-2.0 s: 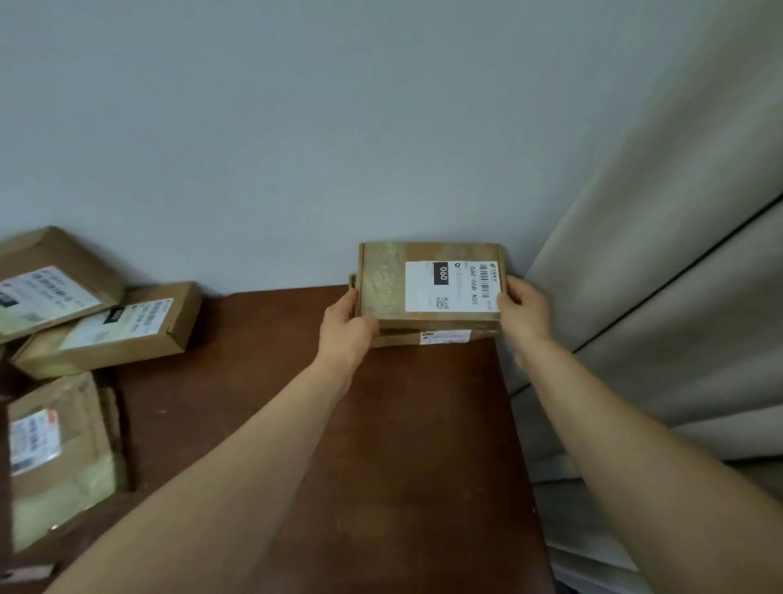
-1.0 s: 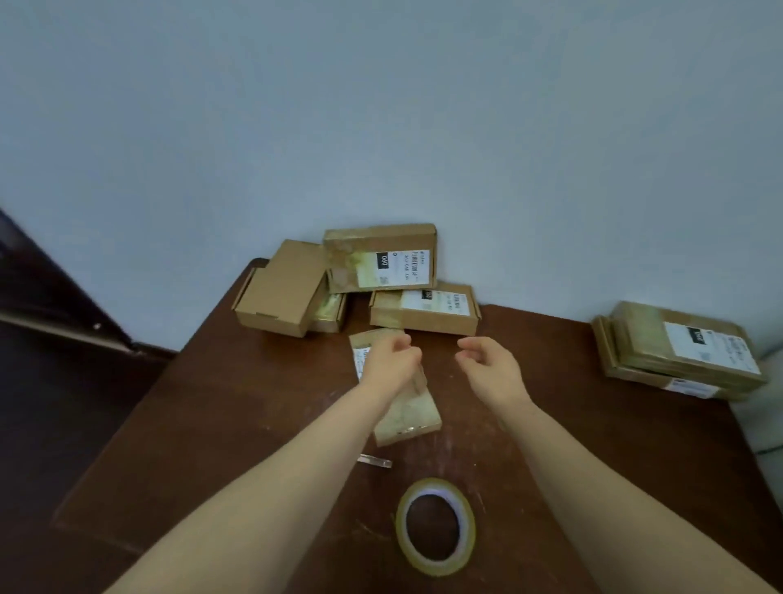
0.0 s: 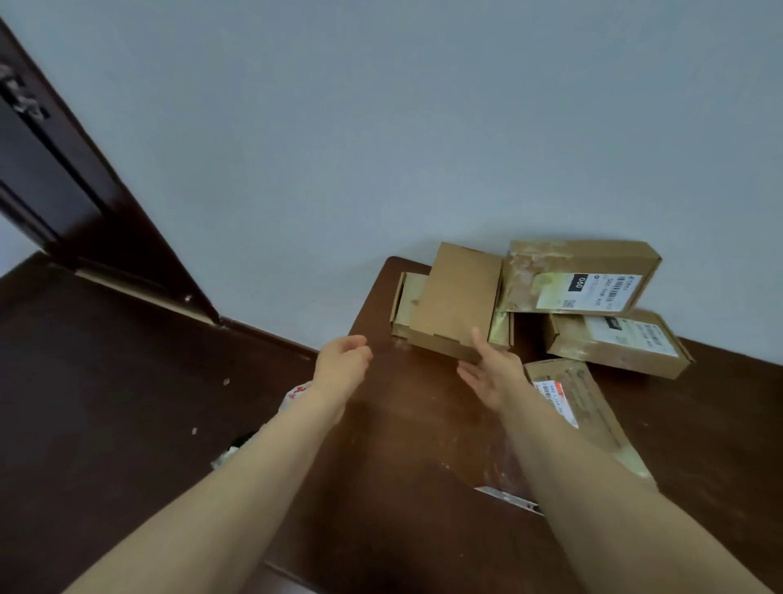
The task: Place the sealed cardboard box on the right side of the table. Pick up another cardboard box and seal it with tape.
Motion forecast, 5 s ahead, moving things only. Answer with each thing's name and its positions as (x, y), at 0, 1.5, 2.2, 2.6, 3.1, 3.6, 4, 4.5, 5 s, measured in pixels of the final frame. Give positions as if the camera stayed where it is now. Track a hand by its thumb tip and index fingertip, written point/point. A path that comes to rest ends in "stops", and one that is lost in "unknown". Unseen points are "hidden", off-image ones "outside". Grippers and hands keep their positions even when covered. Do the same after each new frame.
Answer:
brown cardboard box with white label: (455, 298) (443, 290) (460, 306) (468, 328) (402, 421) (393, 433) (397, 431) (395, 437) (397, 438)
left hand: (365, 352)/(363, 342) (520, 312)/(483, 300) (416, 337)/(423, 313) (363, 248)/(412, 281) (340, 402)/(341, 394) (421, 425)/(421, 389) (444, 419)/(436, 399) (452, 425)/(440, 412) (453, 415)/(437, 412)
right hand: (466, 333)/(479, 346) (483, 389)/(508, 333) (501, 388)/(518, 347) (500, 399)/(529, 344) (458, 454)/(477, 393) (464, 426)/(454, 399) (463, 424)/(454, 400) (450, 415)/(451, 403) (451, 412)/(455, 403)

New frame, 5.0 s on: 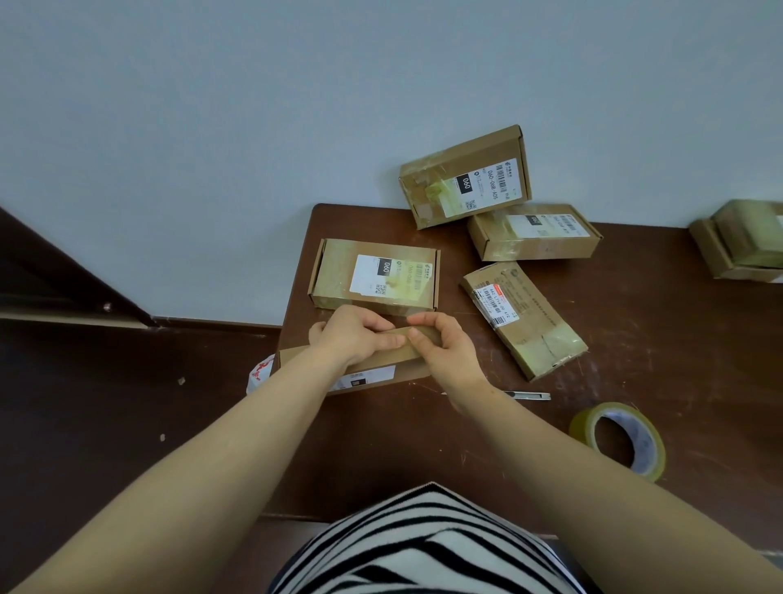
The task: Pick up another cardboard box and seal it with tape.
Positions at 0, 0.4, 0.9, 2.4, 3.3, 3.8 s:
brown cardboard box with white label: (361, 361) (359, 362) (360, 363) (391, 370) stops
roll of yellowish clear tape: (618, 442) (618, 442) (618, 442) (626, 433) (545, 297) (509, 295)
left hand: (410, 330)/(395, 331) (394, 331)/(399, 330) (399, 318)/(397, 329) (491, 328)/(485, 290) (529, 310)/(542, 285) (480, 231)/(480, 240)
right hand: (408, 328)/(409, 318) (412, 322)/(407, 318) (416, 330)/(408, 320) (606, 448)/(601, 439) (516, 329)/(521, 318) (503, 305)/(496, 315)

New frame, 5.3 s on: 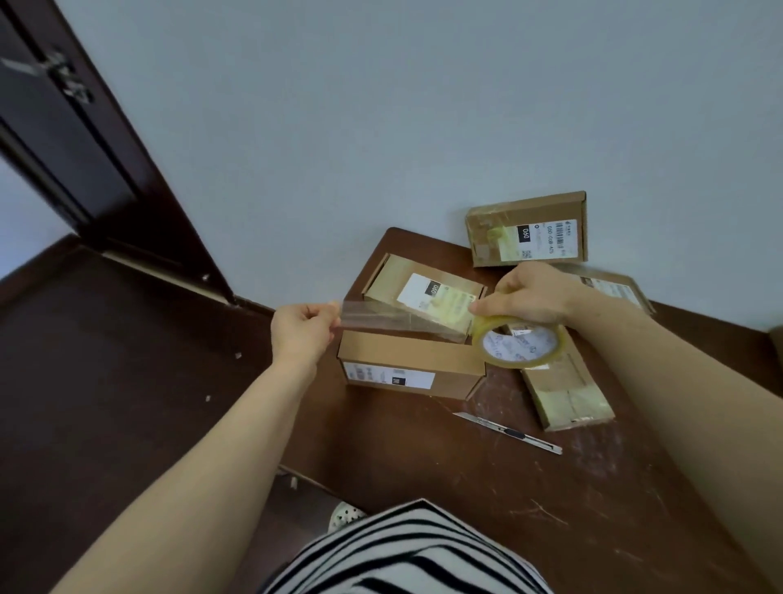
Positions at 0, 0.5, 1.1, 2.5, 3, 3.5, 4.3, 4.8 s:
roll of yellowish clear tape: (519, 339) (503, 350) (500, 357) (504, 360) (499, 361) (497, 361) (577, 362) (565, 387)
left hand: (332, 302)/(337, 319) (332, 328)/(335, 338) (337, 331)/(338, 338) (386, 328)/(375, 302) (412, 337)/(403, 304) (434, 343)/(431, 311) (435, 342)/(432, 312) (441, 346)/(433, 311)
right hand: (464, 304)/(495, 321) (441, 329)/(481, 323) (444, 330)/(472, 320) (455, 328)/(476, 322) (455, 327)/(473, 321) (452, 323)/(474, 328) (509, 335)/(564, 341) (502, 353)/(552, 367)

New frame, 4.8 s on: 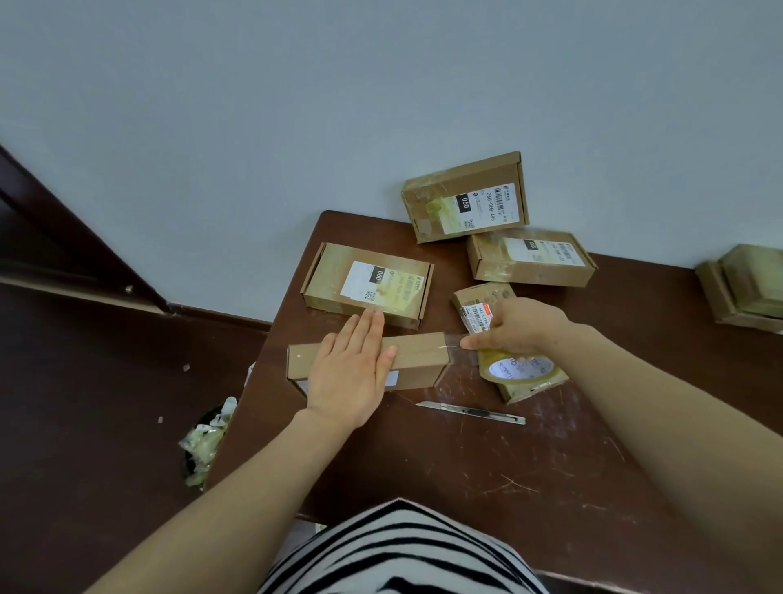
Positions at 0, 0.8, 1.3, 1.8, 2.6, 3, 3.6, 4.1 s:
brown cardboard box with white label: (368, 364) (368, 353) (368, 348) (376, 353) (344, 356) (348, 354) (344, 358) (344, 371)
roll of yellowish clear tape: (521, 364) (497, 380) (494, 383) (462, 313) (449, 363) (449, 391) (434, 391) (427, 404)
left hand: (390, 345)/(378, 305) (452, 338)/(421, 329) (464, 352)/(447, 333) (384, 278)/(405, 291) (327, 286)/(348, 298) (326, 284)/(350, 296) (423, 294)/(412, 288) (362, 287)/(338, 319)
right hand: (456, 339)/(506, 344) (447, 344)/(488, 361) (448, 346)/(482, 364) (434, 268)/(454, 308) (395, 303)/(436, 352) (404, 336)/(432, 380) (398, 338)/(423, 381) (380, 352)/(409, 392)

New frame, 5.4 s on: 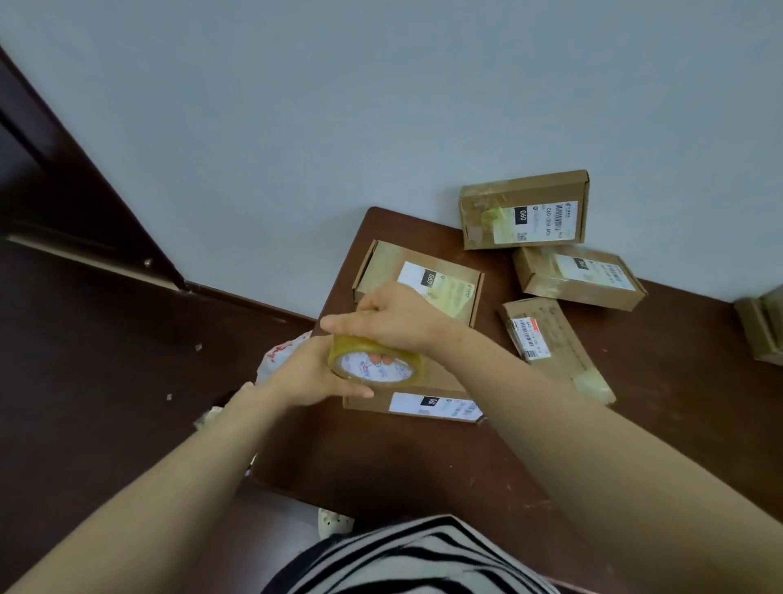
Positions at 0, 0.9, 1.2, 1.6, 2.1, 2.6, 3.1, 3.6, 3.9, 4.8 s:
brown cardboard box with white label: (414, 386) (424, 383) (423, 383) (421, 384) (417, 384) (413, 386) (416, 384) (415, 382) (417, 374) (402, 370)
roll of yellowish clear tape: (374, 360) (559, 397) (550, 406) (539, 412) (539, 416) (539, 415) (539, 419) (538, 421) (550, 413) (407, 302)
left hand: (373, 397)/(372, 358) (365, 392)/(371, 347) (363, 392)/(370, 349) (369, 387)/(374, 355) (446, 350)/(427, 333) (484, 348)/(452, 367) (379, 325)/(367, 355) (497, 366)/(479, 362) (490, 406)/(496, 356) (351, 307)/(385, 301)
right hand: (320, 315)/(361, 337) (495, 365)/(551, 382) (490, 375)/(529, 394) (490, 380)/(524, 397) (485, 377)/(523, 397) (483, 379)/(527, 395) (488, 381)/(527, 399) (485, 377)/(525, 398) (488, 373)/(541, 390) (354, 234)/(381, 275)

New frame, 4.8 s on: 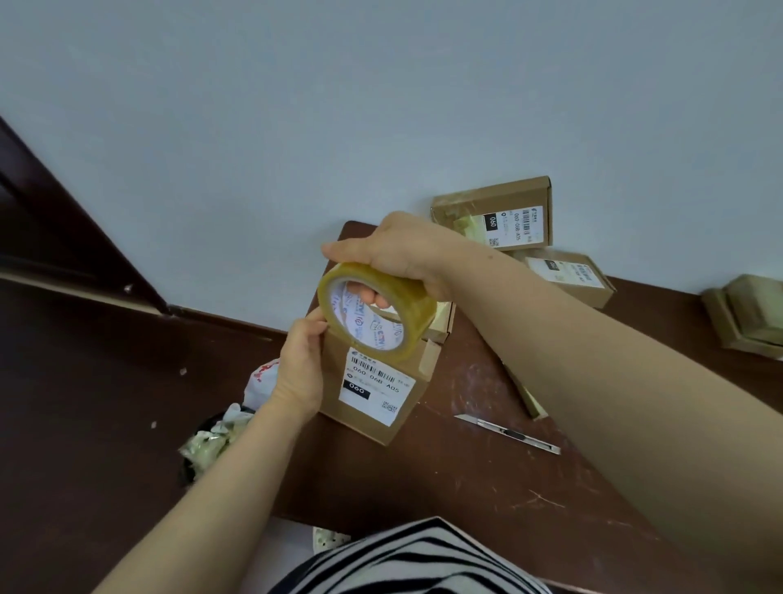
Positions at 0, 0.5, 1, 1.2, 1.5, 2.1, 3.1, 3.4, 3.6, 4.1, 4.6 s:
brown cardboard box with white label: (377, 377) (362, 394) (375, 382) (375, 381) (372, 384) (355, 375) (414, 383) (397, 383) stops
roll of yellowish clear tape: (374, 309) (368, 320) (510, 395) (497, 423) (456, 447) (460, 451) (475, 368) (389, 349) (371, 350) (521, 411) (516, 454)
left hand: (324, 318)/(357, 310) (314, 301)/(333, 324) (316, 296)/(360, 313) (316, 298)/(361, 313) (322, 303)/(356, 321) (467, 361)/(437, 329) (395, 378)/(407, 323) (328, 354)/(351, 319) (331, 322)/(348, 333) (343, 312)/(355, 332) (345, 313)/(358, 334)
right hand: (318, 246)/(349, 285) (332, 275)/(342, 305) (462, 344)/(492, 393) (459, 371)/(477, 413) (427, 399)/(443, 434) (427, 408)/(433, 437) (439, 323)/(446, 362) (366, 327)/(376, 349) (336, 309)/(353, 348) (472, 370)/(510, 408) (468, 408)/(507, 443)

